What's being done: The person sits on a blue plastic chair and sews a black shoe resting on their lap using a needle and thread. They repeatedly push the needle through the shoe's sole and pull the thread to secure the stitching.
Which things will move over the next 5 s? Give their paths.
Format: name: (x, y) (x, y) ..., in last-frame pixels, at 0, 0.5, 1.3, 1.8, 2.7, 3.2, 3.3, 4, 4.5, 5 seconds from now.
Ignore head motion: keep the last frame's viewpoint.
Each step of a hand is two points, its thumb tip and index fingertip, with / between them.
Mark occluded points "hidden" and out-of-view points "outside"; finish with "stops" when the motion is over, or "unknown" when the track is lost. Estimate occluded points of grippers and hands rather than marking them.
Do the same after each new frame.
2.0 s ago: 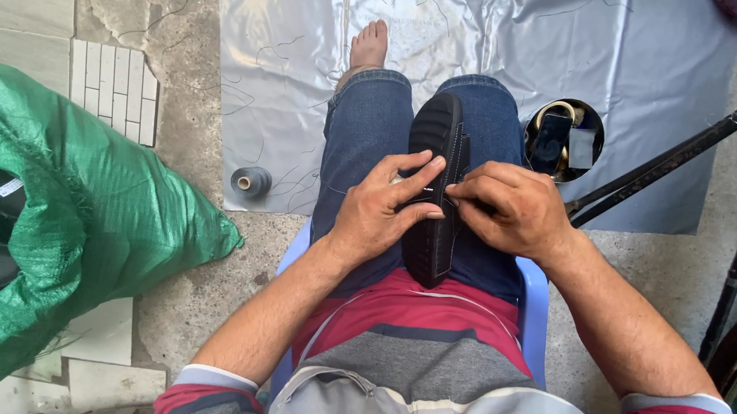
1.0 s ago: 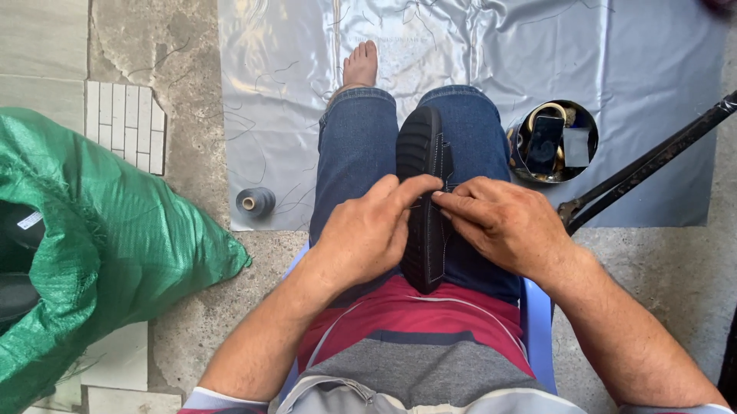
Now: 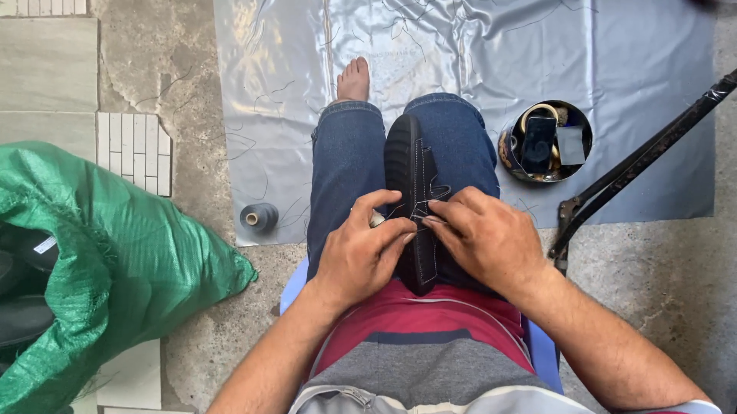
sewing awl needle: (519, 166) (582, 138) (456, 207) (464, 210) (420, 198) (418, 200) (418, 200) (417, 197) (415, 202) (451, 183)
gray thread strand: (419, 214) (446, 199) (425, 200) (400, 206) (435, 220) (435, 220) (435, 220) (391, 220) (392, 203) (441, 197)
left hand: (405, 234)/(412, 229) (382, 239)/(400, 228) (400, 255)/(395, 194) (352, 205)/(365, 210) (410, 219)/(405, 163) (408, 216)/(399, 163) (409, 217)/(400, 164) (358, 241)/(365, 235) (382, 209)/(379, 180) (382, 213)/(415, 183)
right hand: (432, 220)/(432, 211) (561, 131)/(556, 117) (431, 201)/(432, 195) (439, 222)/(434, 195) (457, 208)/(425, 196) (441, 205)/(420, 196) (440, 205)/(421, 197) (438, 210)/(426, 202) (434, 212)/(421, 207) (490, 210)/(454, 179)

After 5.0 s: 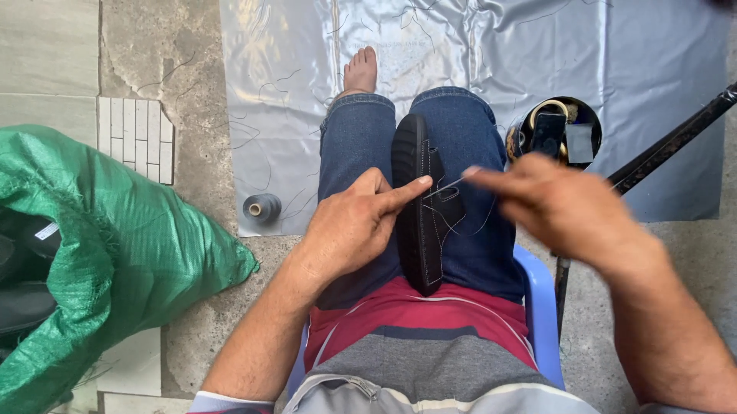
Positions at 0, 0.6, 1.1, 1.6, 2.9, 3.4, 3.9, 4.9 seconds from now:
sewing awl needle: (463, 179) (487, 205) (481, 216) hidden (434, 187) (432, 191) stops
gray thread strand: (451, 193) (440, 195) (432, 215) (437, 212) (389, 199) (447, 208) (432, 205) (404, 200)
left hand: (393, 209)/(428, 178) (431, 198)/(435, 194) (416, 231)/(422, 225) (392, 214)/(403, 190) (338, 180)/(325, 145) (421, 218)/(417, 156) (420, 214)/(418, 157) (406, 206)/(404, 171)
right hand: (502, 209)/(466, 175) (453, 205)/(453, 204) (449, 227)/(442, 223) (452, 200)/(448, 193) (464, 199)/(443, 184) (468, 197)/(439, 192) (466, 202)/(437, 192) (450, 200)/(437, 188)

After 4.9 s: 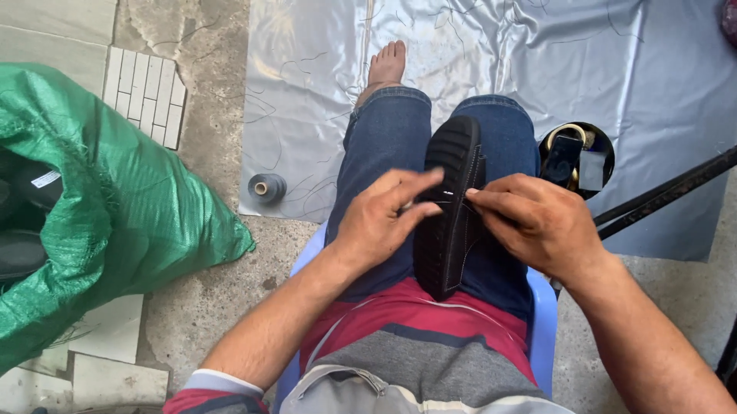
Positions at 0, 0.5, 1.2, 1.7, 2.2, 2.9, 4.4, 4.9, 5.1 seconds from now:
sewing awl needle: (461, 194) (464, 204) (521, 182) (518, 213) (548, 215) hidden (468, 190) stops
gray thread strand: (435, 202) (461, 200) (495, 196) (466, 197) (470, 218) (457, 199) (468, 207) stops
left hand: (437, 209)/(442, 173) (443, 213)/(454, 202) (472, 220)/(474, 176) (459, 197)/(464, 189) (449, 235)/(453, 233) (433, 243)/(454, 252) (452, 212)/(459, 156) (452, 211)/(461, 155) (448, 213)/(458, 161)
right hand: (482, 208)/(471, 195) (478, 211)/(467, 198) (561, 214)/(528, 175) (482, 207)/(475, 210) (503, 216)/(501, 211) (472, 188)/(469, 180) (504, 199)/(476, 190) (503, 202)/(474, 191) (493, 208)/(471, 183)

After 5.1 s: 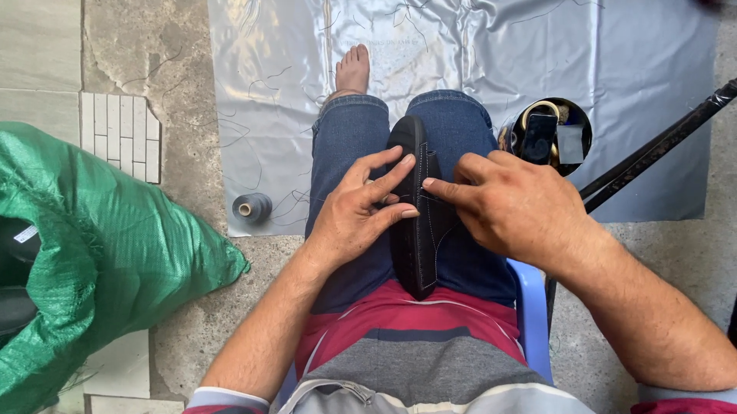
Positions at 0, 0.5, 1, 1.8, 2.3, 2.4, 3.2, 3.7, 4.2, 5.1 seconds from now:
sewing awl needle: (425, 189) (423, 189) (418, 188) (414, 195) (409, 188) (412, 188) (417, 188) (466, 170) (468, 196) (464, 194)
gray thread strand: (438, 204) (438, 204) hidden hidden hidden (407, 199) (407, 194) (455, 185) (422, 186) (426, 203)
left hand: (410, 214)/(410, 162) (416, 211)/(409, 156) (415, 212)/(406, 155) (404, 216)/(396, 166) (410, 213)/(400, 159) (402, 207)/(392, 158) (398, 209)/(396, 177) (421, 214)/(425, 165) (411, 188)/(416, 179) (378, 208)/(388, 190)
right hand: (453, 203)/(429, 182) (446, 195)/(429, 188) (438, 194)/(426, 186) (439, 200)/(416, 194) (428, 197)/(421, 186) (433, 199)/(422, 186) (436, 203)/(422, 185) (517, 192)/(473, 159) (435, 203)/(429, 196) (444, 190)/(437, 179)

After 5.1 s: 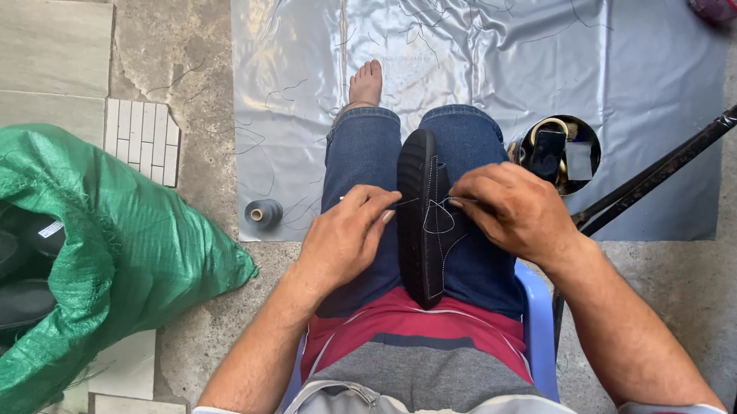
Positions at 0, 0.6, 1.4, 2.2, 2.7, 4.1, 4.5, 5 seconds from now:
sewing awl needle: (473, 204) (470, 202) (434, 193) (434, 192) (431, 194) hidden (468, 174) (529, 165)
gray thread strand: (435, 213) (435, 199) (413, 201) hidden hidden hidden (468, 195) (429, 198)
left hand: (389, 215)/(399, 198) (422, 233)/(418, 190) (399, 208)/(404, 161) (421, 214)/(422, 169) (420, 209)/(417, 161) (391, 201)/(432, 173) (443, 206)/(445, 177) (417, 214)/(422, 205)
right hand: (453, 200)/(447, 189) (436, 190)/(436, 184) (471, 200)/(442, 189) (465, 207)/(436, 188) (453, 200)/(434, 191) (457, 207)/(434, 193) (515, 199)/(475, 170) (443, 201)/(446, 196)

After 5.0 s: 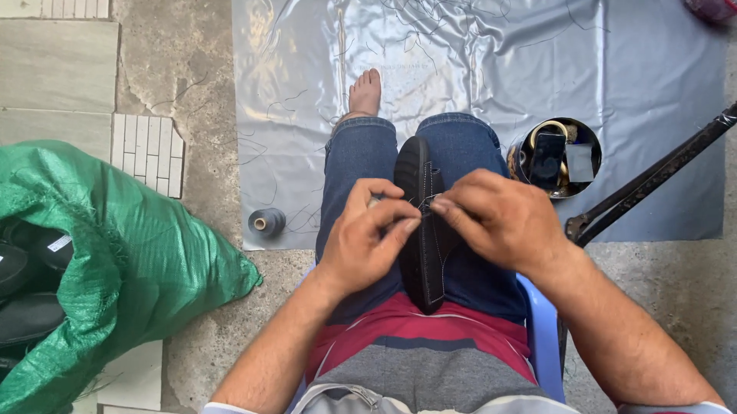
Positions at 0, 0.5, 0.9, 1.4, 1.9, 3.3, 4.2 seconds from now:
sewing awl needle: (521, 169) (588, 157) (529, 179) (465, 202) hidden (424, 193) (425, 192)
gray thread strand: (424, 205) (441, 205) (431, 210) (433, 196) (399, 200) (433, 209) hidden
left hand: (412, 221)/(417, 212) (406, 239)/(413, 232) (385, 219)/(395, 207) (414, 240)/(401, 184) (318, 181)/(335, 178) (414, 214)/(413, 170) (404, 221)/(419, 210)
right hand: (438, 208)/(441, 203) (545, 146)/(546, 142) (439, 201)/(437, 196) (438, 193)/(436, 185) (460, 202)/(449, 178) (445, 196)/(426, 191) (453, 204)/(433, 191)

